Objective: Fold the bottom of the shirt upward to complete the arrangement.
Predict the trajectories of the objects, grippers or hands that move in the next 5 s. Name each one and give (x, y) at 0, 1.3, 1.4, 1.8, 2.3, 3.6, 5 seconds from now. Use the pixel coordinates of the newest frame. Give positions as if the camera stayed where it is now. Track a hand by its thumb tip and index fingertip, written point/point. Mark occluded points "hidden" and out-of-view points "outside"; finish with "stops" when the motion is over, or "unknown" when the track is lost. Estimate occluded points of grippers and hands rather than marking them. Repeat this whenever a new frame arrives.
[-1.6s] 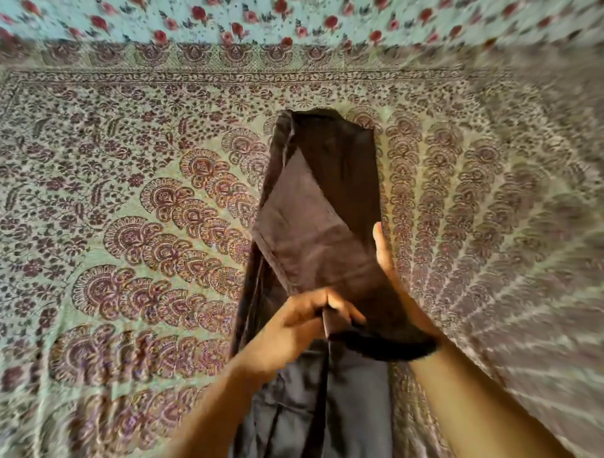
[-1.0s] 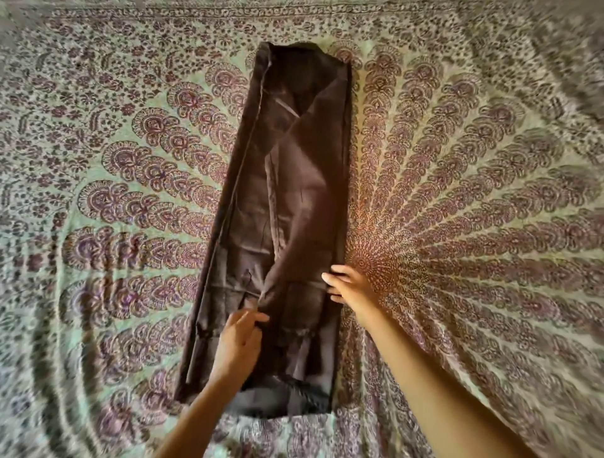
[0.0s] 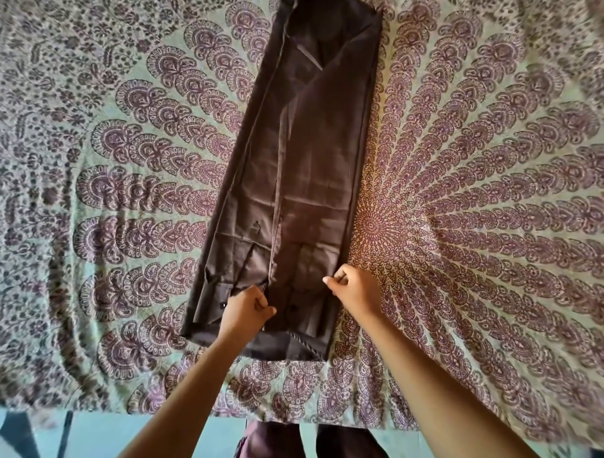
dark brown button-up shirt: (293, 175) (298, 166) (298, 166) (304, 149) (303, 150) (304, 145) (293, 170)
left hand: (273, 308)/(262, 306) (315, 129)/(318, 107) (319, 129)/(327, 109) (295, 87)/(294, 65) (329, 95)/(334, 76) (309, 79)/(313, 59) (253, 319)/(283, 292)
right hand: (324, 277)/(335, 284) (318, 191)/(329, 176) (318, 160)/(336, 144) (323, 150)/(346, 130) (326, 148)/(350, 130) (336, 125)/(349, 114) (322, 212)/(323, 186)

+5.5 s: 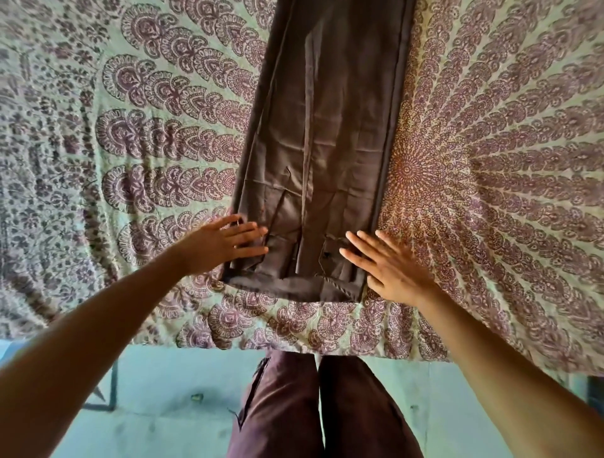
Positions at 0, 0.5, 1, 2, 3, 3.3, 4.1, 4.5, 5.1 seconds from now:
dark brown button-up shirt: (323, 118) (323, 124) (333, 60) (336, 51) (337, 44) (341, 51) (338, 50) (340, 49) (351, 12)
left hand: (215, 245)/(270, 244) (236, 253)/(263, 241) (257, 89)/(262, 83) (257, 38)/(253, 45) (300, 74)/(297, 61) (314, 68)/(314, 44) (245, 96)/(256, 69) (228, 151)/(261, 121) (242, 73)/(258, 58)
right hand: (367, 277)/(344, 244) (359, 263)/(340, 245) (391, 116)/(401, 139) (403, 71)/(413, 80) (359, 96)/(369, 75) (354, 88)/(371, 62) (397, 144)/(399, 112) (388, 183)/(375, 141) (432, 101)/(414, 121)

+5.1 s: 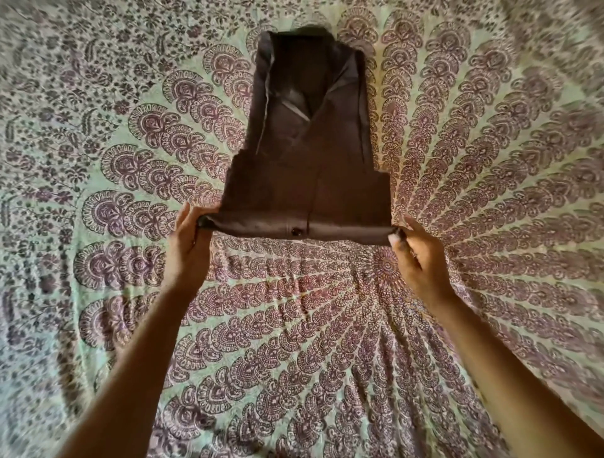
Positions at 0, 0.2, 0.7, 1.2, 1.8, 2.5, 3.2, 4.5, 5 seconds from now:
dark brown button-up shirt: (307, 156) (315, 213) (309, 203) (309, 197) (310, 200) (307, 196) (305, 196) (372, 196) (372, 289)
left hand: (212, 219)/(226, 204) (203, 239)/(223, 242) (225, 148)/(229, 155) (227, 144)/(218, 135) (255, 160)/(236, 146) (246, 212)/(231, 196) (248, 196)/(245, 207) (241, 162)/(243, 177) (231, 241)/(251, 232)
right hand: (394, 229)/(382, 239) (427, 240)/(413, 266) (386, 145)/(382, 160) (376, 132)/(381, 131) (325, 166)/(333, 144) (341, 219)/(358, 195) (373, 202)/(376, 199) (389, 120)/(377, 139) (491, 216)/(491, 254)

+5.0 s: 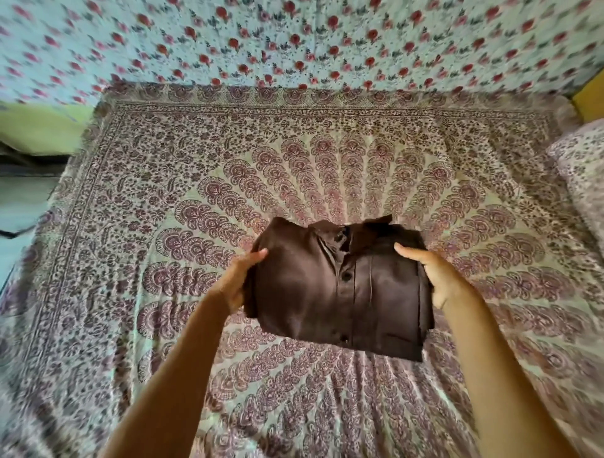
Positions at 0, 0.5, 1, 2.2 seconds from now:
dark brown button-up shirt: (340, 286) (294, 345) outside outside
left hand: (275, 249)/(281, 251) (172, 325)/(143, 283) outside outside
right hand: (389, 249)/(384, 261) (372, 289)/(382, 242) (53, 445)/(61, 355) (43, 386)/(71, 351)

